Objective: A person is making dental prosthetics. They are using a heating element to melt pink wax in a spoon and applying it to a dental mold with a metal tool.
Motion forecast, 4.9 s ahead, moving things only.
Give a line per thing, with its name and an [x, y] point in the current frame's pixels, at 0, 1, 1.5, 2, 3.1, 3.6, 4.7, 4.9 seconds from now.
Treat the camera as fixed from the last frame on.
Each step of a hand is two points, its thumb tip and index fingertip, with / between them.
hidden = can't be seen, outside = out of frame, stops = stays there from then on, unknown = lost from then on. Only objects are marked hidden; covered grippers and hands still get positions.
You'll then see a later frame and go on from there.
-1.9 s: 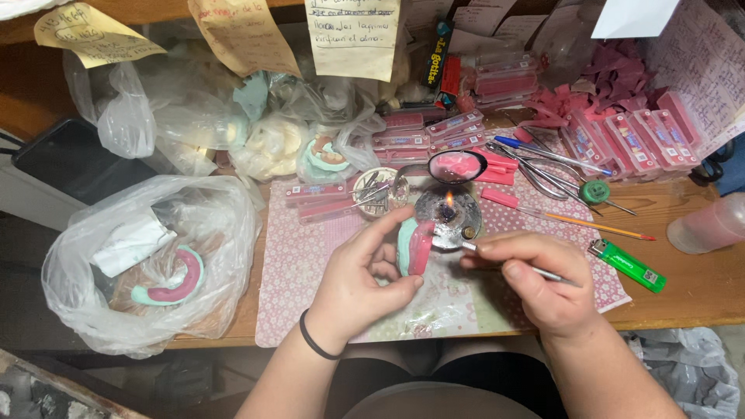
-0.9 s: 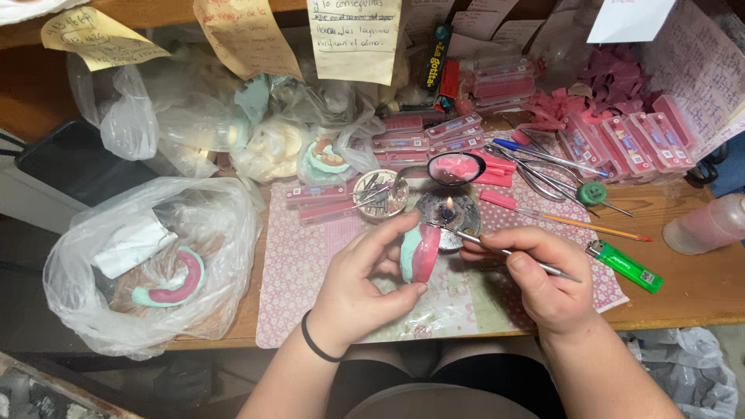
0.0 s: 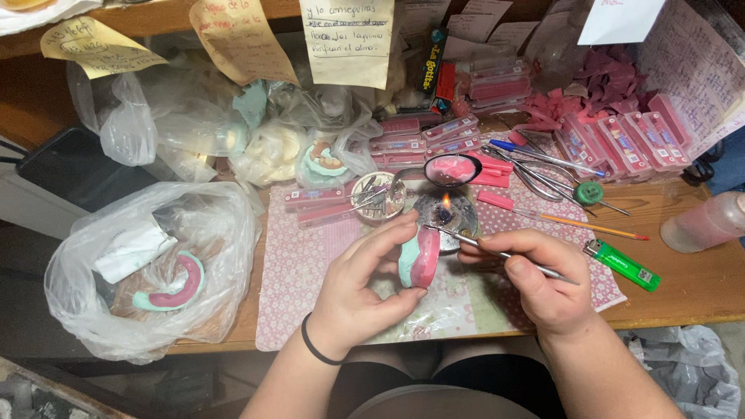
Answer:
teal dental mold with pink wax rim: [418, 256] [408, 248] [410, 251] [405, 246] [406, 247] [407, 251] stops
metal wax carving tool: [498, 253] [519, 214] [493, 260] [507, 226] [519, 249] [496, 254] [496, 257] [487, 273]
left hand: [420, 291]/[413, 232] [416, 287]/[408, 217] [409, 291]/[405, 219] [401, 285]/[396, 218] [400, 285]/[397, 218] [403, 288]/[401, 217] stops
right hand: [508, 263]/[487, 245] [522, 213]/[510, 204] [490, 274]/[475, 263] [500, 227]/[491, 216] [510, 249]/[492, 236] [491, 266]/[471, 254] [501, 272]/[476, 249] [498, 287]/[471, 271]

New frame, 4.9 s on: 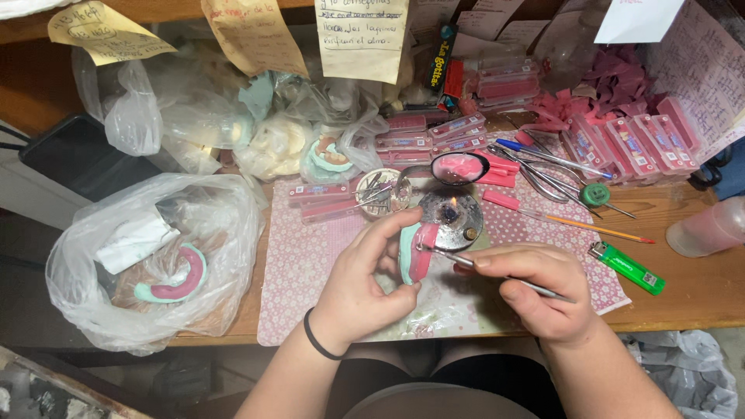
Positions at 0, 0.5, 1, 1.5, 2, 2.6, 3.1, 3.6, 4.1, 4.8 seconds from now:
metal wax carving tool: [494, 272] [524, 202] [527, 211] [503, 255] [493, 266] [518, 224] [516, 226] [517, 227] [503, 254] [500, 256]
right hand: [505, 287]/[478, 270] [527, 197]/[514, 191] [534, 211]/[520, 197] [497, 265]/[482, 255] [490, 272]/[475, 265] [510, 222]/[500, 212] [508, 222]/[498, 215] [508, 224]/[500, 216] [494, 264]/[476, 252] [494, 270]/[475, 258]

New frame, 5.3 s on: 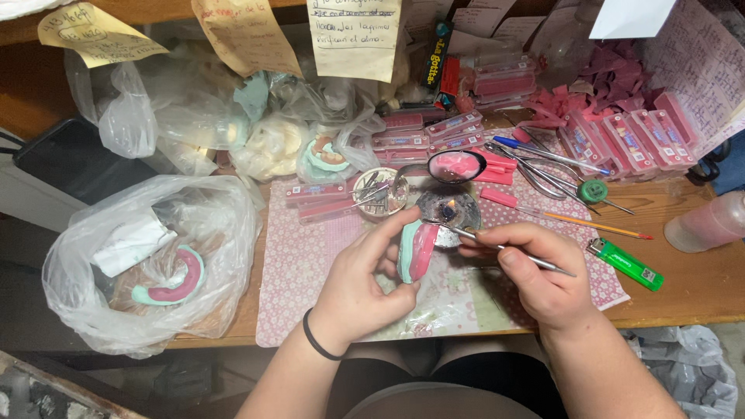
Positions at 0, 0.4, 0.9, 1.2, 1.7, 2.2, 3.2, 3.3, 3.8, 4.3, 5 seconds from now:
teal dental mold with pink wax rim: [417, 250] [415, 249] [412, 243] [413, 242] [414, 241] [413, 242] [413, 243] [412, 242] [405, 239] [397, 243] [399, 247]
metal wax carving tool: [501, 247] [496, 258] [529, 223] [521, 198] [517, 241] [504, 257] [496, 261] [517, 246] [511, 222] [513, 223] [487, 277]
left hand: [414, 287]/[413, 213] [415, 286]/[412, 212] [411, 282]/[404, 210] [409, 279]/[400, 210] [407, 277]/[399, 209] [408, 279]/[401, 210] [406, 278]/[400, 209] [407, 277]/[400, 210] [408, 275]/[400, 200] [409, 260]/[402, 208] [403, 266]/[395, 201]
right hand: [496, 256]/[475, 243] [494, 271]/[471, 256] [524, 223]/[510, 214] [522, 193]/[509, 185] [519, 241]/[498, 231] [494, 267]/[477, 256] [500, 273]/[479, 264] [511, 252]/[484, 238] [505, 219]/[494, 212] [507, 219]/[499, 212] [477, 283]/[455, 271]

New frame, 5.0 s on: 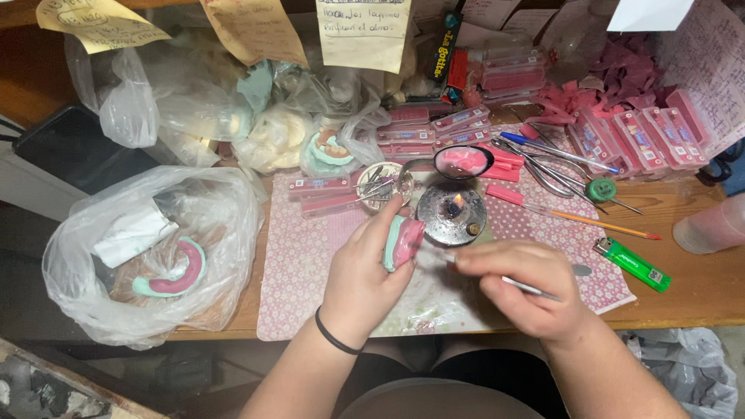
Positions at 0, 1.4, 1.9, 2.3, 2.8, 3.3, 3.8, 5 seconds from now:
metal wax carving tool: [494, 276] [487, 264] [490, 263] [498, 259] [532, 198] [527, 240] [497, 255] [491, 273]
left hand: [406, 262]/[400, 197] [407, 265]/[403, 198] [410, 265]/[410, 202] [410, 267]/[412, 209] stops
right hand: [483, 282]/[461, 270] [489, 273]/[465, 259] [492, 274]/[469, 261] [497, 266]/[474, 255] [528, 192]/[518, 185] [519, 242]/[505, 232] [488, 268]/[477, 259] [493, 286]/[473, 273]

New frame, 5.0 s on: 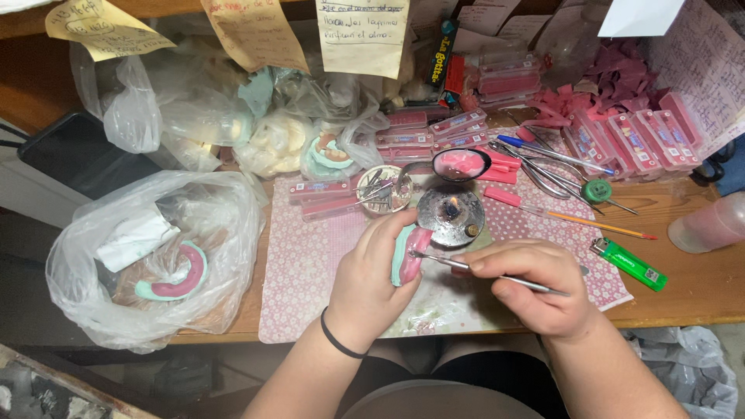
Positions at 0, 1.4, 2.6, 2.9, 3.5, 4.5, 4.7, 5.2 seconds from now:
metal wax carving tool: [489, 272] [519, 228] [494, 274] [485, 271] [525, 200] [484, 275] [490, 276] [490, 278]
left hand: [413, 270]/[413, 213] [405, 263]/[402, 203] stops
right hand: [491, 286]/[472, 273] [516, 227]/[496, 219] [483, 279]/[461, 267] [480, 285]/[456, 273] [524, 196]/[516, 188] [480, 288]/[463, 276] stops

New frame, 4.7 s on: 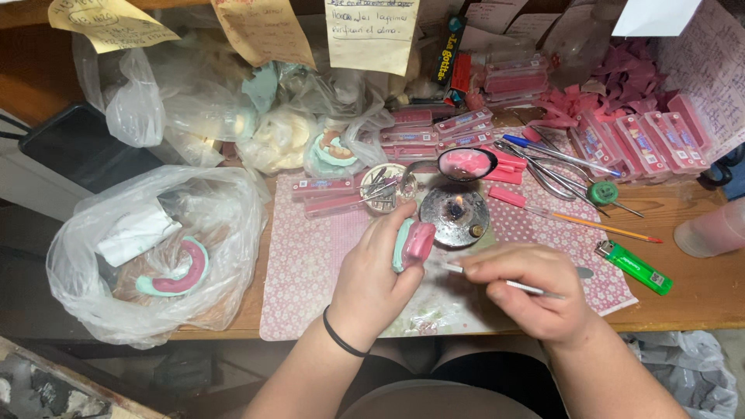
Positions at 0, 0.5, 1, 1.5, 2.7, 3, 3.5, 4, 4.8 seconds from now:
teal dental mold with pink wax rim: [413, 243] [411, 244] [411, 244] [413, 245] [419, 246] [420, 247] [429, 261] [433, 267] [422, 258]
metal wax carving tool: [495, 278] [494, 280] [500, 273] [494, 277] [514, 256] [514, 259] [527, 245] [521, 259] [514, 261]
left hand: [411, 264]/[413, 204] [409, 266]/[410, 204] [411, 265]/[410, 204] [411, 264]/[412, 202] [414, 263]/[420, 212] [416, 261]/[422, 212] [427, 267]/[437, 230] [438, 272]/[446, 240] [424, 266]/[427, 227]
right hand: [486, 288]/[468, 278] [490, 287]/[469, 280] [494, 281]/[475, 271] [490, 284]/[470, 274] [514, 264]/[494, 255] [512, 268]/[490, 259] [547, 248]/[519, 243] [540, 259]/[514, 256] [538, 269]/[505, 256]

